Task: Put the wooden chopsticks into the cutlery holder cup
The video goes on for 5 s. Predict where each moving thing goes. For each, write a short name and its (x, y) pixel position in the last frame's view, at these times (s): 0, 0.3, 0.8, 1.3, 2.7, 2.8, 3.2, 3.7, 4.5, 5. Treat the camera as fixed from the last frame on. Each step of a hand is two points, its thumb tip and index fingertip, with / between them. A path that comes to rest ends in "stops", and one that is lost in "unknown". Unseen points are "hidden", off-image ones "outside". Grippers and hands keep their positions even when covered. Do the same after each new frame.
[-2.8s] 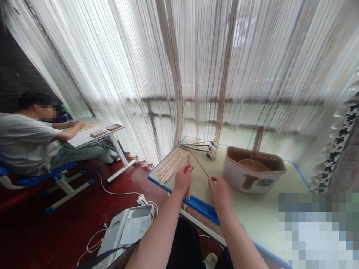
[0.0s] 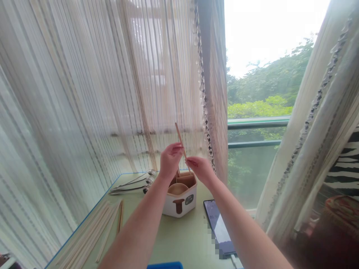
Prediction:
brown wooden chopstick: (183, 148) (179, 150) (176, 158) (178, 162) (176, 167) hidden hidden hidden hidden hidden
brown wooden chopstick: (122, 217) (122, 217) (122, 217) (122, 217) (122, 217) (122, 217) (122, 217) (116, 246) (129, 228) (152, 227)
left hand: (184, 150)/(183, 146) (180, 149)/(181, 148) (176, 148)/(176, 147) (176, 150)/(176, 148) (165, 165)/(163, 160) (150, 170)/(149, 166) (91, 221)/(94, 213) (104, 230)/(111, 224) (109, 229)/(117, 224) (114, 221)/(117, 215)
right hand: (187, 162)/(184, 161) (182, 163)/(179, 163) (181, 172)/(179, 173) (181, 172)/(180, 173) (179, 168)/(178, 165) (172, 169)/(171, 165) (116, 231)/(113, 227) (120, 243)/(118, 239) (131, 241)/(132, 235) (162, 240)/(159, 244)

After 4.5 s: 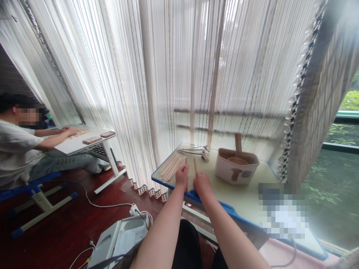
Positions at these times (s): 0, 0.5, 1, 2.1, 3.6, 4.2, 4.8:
brown wooden chopstick: (196, 172) (214, 176) (232, 178) (246, 144) (240, 137) (240, 142) (241, 143)
left hand: (188, 165)/(190, 166) (193, 161)/(192, 160) (231, 156)/(229, 154) (253, 135)/(252, 133) (247, 126)/(245, 127) (245, 133)/(243, 132) (242, 139)/(241, 138)
right hand: (199, 179)/(197, 177) (223, 187)/(219, 188) (241, 185)/(235, 186) (253, 159)/(248, 161) (246, 146)/(242, 147) stops

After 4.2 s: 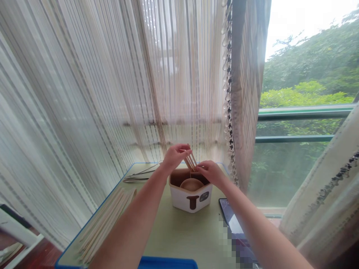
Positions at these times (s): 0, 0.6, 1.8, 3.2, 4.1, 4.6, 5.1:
brown wooden chopstick: (135, 196) (135, 196) (135, 196) (135, 196) (147, 213) (157, 201) (142, 209)
left hand: (192, 151)/(191, 147) (190, 159)/(190, 155) (195, 156)/(195, 152) (158, 168)/(156, 163) (109, 230)/(119, 220) (125, 227)/(130, 220) (125, 230)/(131, 222)
right hand: (197, 167)/(195, 169) (197, 166)/(195, 166) (196, 167)/(195, 167) (195, 164)/(198, 157) (133, 243)/(133, 235) (160, 229)/(157, 227) (155, 235)/(150, 231)

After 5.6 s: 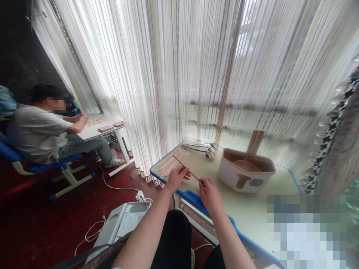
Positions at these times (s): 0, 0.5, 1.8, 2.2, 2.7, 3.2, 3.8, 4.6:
brown wooden chopstick: (189, 171) (188, 170) (270, 134) (269, 130) (261, 137) (260, 141) (254, 145) hidden
left hand: (188, 169)/(190, 170) (188, 169)/(189, 167) (284, 129)/(278, 127) (286, 122)/(282, 119) (277, 123)/(274, 122) (274, 126)/(272, 126) (259, 136)/(258, 131) (261, 140)/(260, 139)
right hand: (202, 183)/(199, 181) (202, 182)/(199, 180) (274, 151)/(268, 148) (272, 145)/(266, 143) (265, 148)/(260, 146) (264, 152)/(259, 152) (259, 152)/(255, 151) (260, 151)/(256, 151)

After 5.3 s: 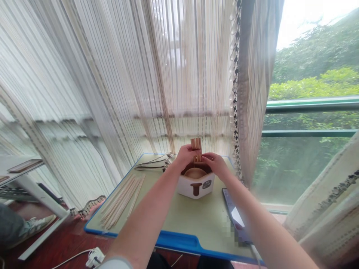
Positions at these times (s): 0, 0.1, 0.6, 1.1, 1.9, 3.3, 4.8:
pale wooden chopstick: (136, 195) (136, 195) (136, 195) (136, 195) (136, 195) (168, 200) (163, 184)
left hand: (202, 151)/(200, 149) (201, 152)/(200, 149) (196, 151)/(195, 149) (179, 154)/(178, 150) (114, 196)/(116, 193) (151, 202)/(146, 198) (155, 194)/(157, 190)
right hand: (203, 157)/(202, 156) (203, 157)/(202, 156) (204, 157)/(202, 156) (206, 156)/(208, 148) (129, 206)/(128, 203) (169, 209)/(170, 213) (170, 205)/(167, 200)

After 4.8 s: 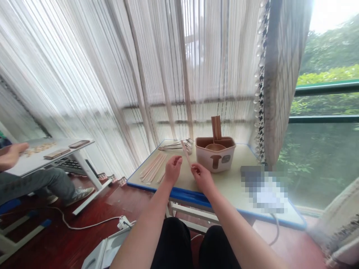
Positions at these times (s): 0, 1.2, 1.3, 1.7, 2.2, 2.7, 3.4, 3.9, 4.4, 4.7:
pale wooden chopstick: (187, 157) (190, 155) (190, 155) (187, 153) (220, 121) (220, 125) (214, 129) (212, 132) (212, 137) (211, 139)
left hand: (182, 159)/(183, 158) (187, 142)/(190, 141) (188, 142)/(190, 141) (185, 141)/(188, 140) (189, 138)/(192, 139) (220, 119)/(222, 119) (216, 123)/(215, 124) (216, 124)/(213, 126) (217, 134)/(214, 131) (215, 138)/(213, 133)
right hand: (195, 169)/(192, 166) (190, 163)/(187, 163) (189, 163)/(187, 163) (188, 163)/(186, 161) (213, 135)/(213, 132) (220, 137)/(216, 135) (217, 139)/(214, 138) (214, 140)/(213, 141) (222, 139)/(218, 139) (224, 139)/(220, 138)

